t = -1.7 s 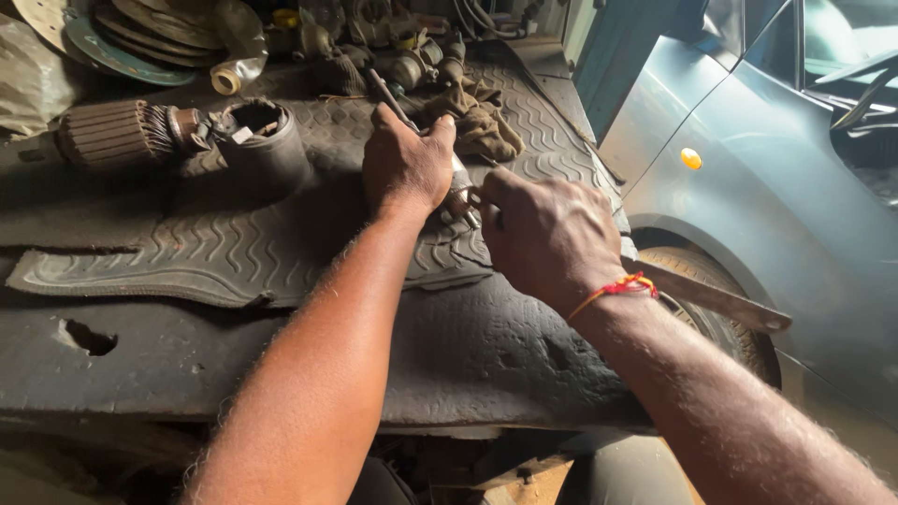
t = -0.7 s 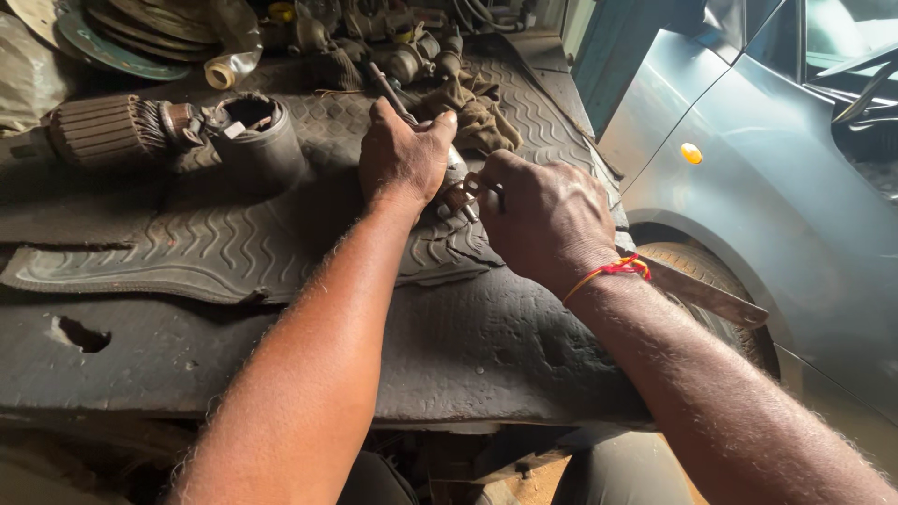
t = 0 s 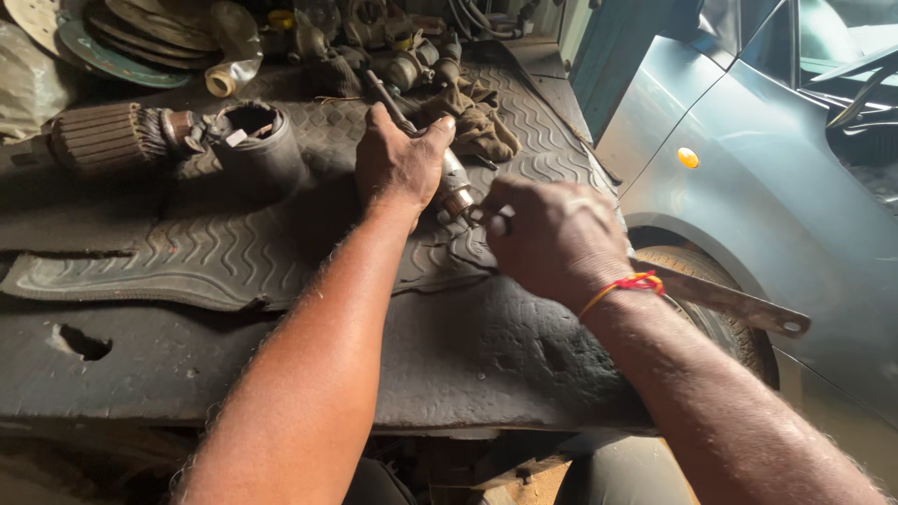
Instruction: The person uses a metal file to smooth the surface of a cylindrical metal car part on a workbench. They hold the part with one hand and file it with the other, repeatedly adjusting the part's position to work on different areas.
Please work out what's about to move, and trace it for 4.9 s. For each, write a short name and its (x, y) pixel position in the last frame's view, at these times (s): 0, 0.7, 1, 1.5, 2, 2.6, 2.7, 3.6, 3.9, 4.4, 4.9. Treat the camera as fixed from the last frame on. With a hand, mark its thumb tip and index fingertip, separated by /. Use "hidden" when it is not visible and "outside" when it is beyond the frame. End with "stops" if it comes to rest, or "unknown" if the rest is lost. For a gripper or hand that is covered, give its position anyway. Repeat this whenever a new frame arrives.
right hand: (492, 215)/(491, 211) (487, 207)/(493, 201) (482, 202)/(490, 200) (480, 205)/(488, 203) (487, 205)/(494, 205) (479, 202)/(484, 202) (482, 202)/(485, 198) (489, 210)/(486, 204) (497, 202)/(499, 196) (492, 207)/(494, 205) (482, 206)/(490, 201)

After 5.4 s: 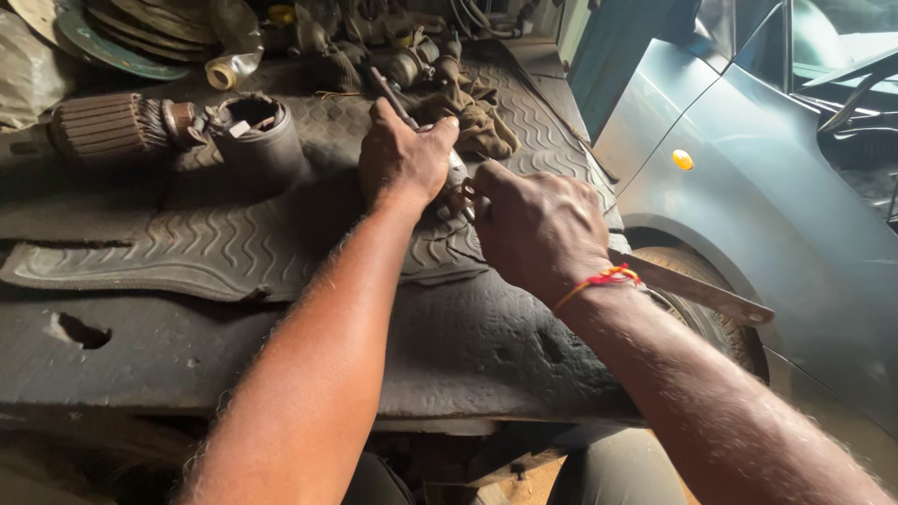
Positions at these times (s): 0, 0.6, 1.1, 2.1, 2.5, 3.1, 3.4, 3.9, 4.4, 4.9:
long flat metal file blade: (665, 279) (668, 285) (665, 284) (673, 283) (665, 279) (662, 278) (664, 282) (692, 273) (499, 145) (682, 279)
left hand: (455, 124)/(399, 110) (451, 117)/(398, 117) (445, 121)/(399, 128) (445, 114)/(399, 129) (436, 121)/(399, 127) (438, 117)/(398, 131) (449, 116)/(398, 123) (449, 122)/(410, 124) stops
right hand: (490, 201)/(490, 200) (489, 199)/(490, 196) (485, 200)/(493, 200) (492, 205)/(491, 203) (484, 196)/(488, 196) (485, 196)/(491, 197) (488, 194)/(492, 195) (499, 226)/(496, 233) (514, 156)/(514, 145) (499, 195)/(499, 188)

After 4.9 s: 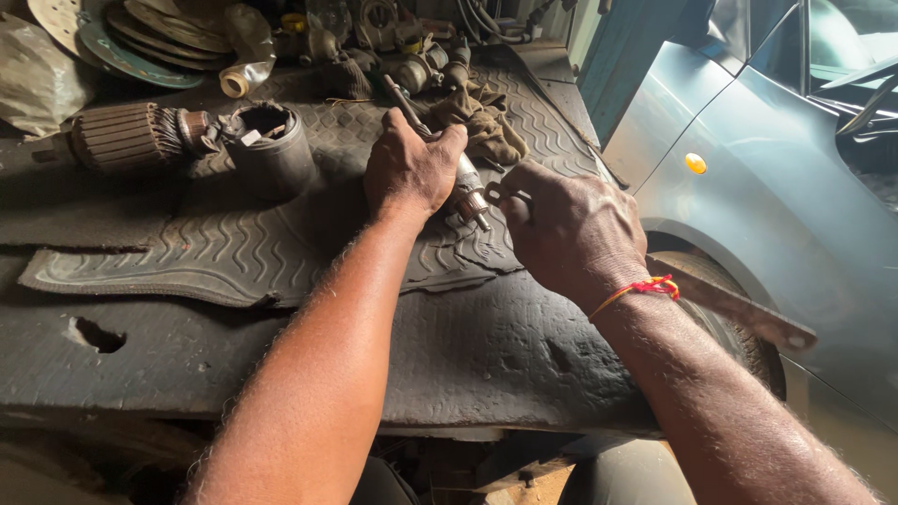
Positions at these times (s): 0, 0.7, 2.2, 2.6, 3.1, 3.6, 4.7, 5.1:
long flat metal file blade: (692, 288) (690, 281) (677, 280) (688, 283) (684, 284) (676, 276) (684, 285) (689, 280)
right hand: (506, 201)/(506, 194) (499, 207)/(503, 209) (497, 209)/(503, 211) (510, 202)/(509, 201) (498, 207)/(501, 207) (492, 201)/(499, 202) (496, 213)/(502, 213) (507, 200)/(506, 200)

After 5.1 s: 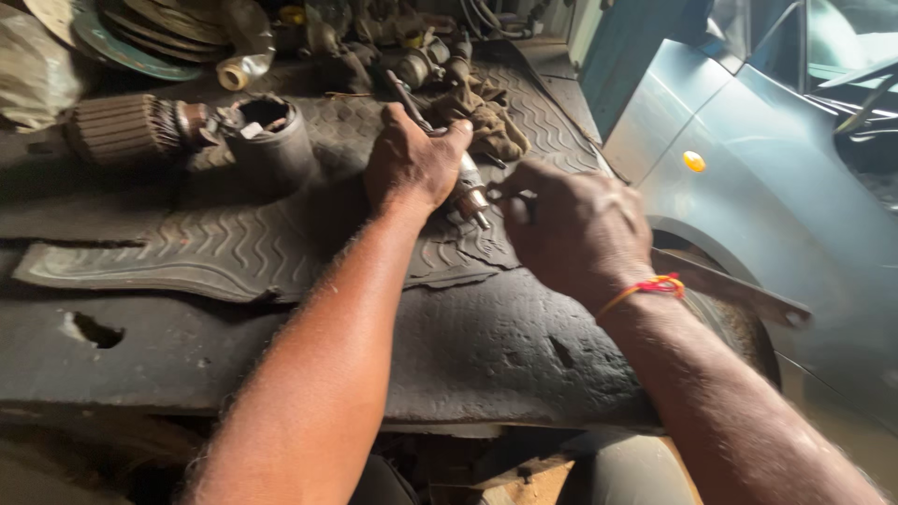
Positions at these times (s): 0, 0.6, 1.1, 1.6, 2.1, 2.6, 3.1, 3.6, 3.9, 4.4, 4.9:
left hand: (467, 124)/(408, 112) (463, 140)/(413, 120) (463, 139)/(414, 129) (461, 133)/(411, 127) (462, 134)/(412, 130) (470, 136)/(415, 130) (468, 136)/(419, 135) (465, 138)/(422, 142) (466, 136)/(417, 139) (463, 139)/(413, 136) (465, 133)/(421, 136)
right hand: (510, 195)/(509, 196) (504, 200)/(507, 194) (505, 206)/(508, 206) (493, 199)/(500, 199) (500, 197)/(506, 200) (503, 196)/(507, 196) (505, 218)/(505, 210) (504, 203)/(510, 201) (503, 205)/(511, 204) (504, 205)/(513, 203) (490, 205)/(504, 199)

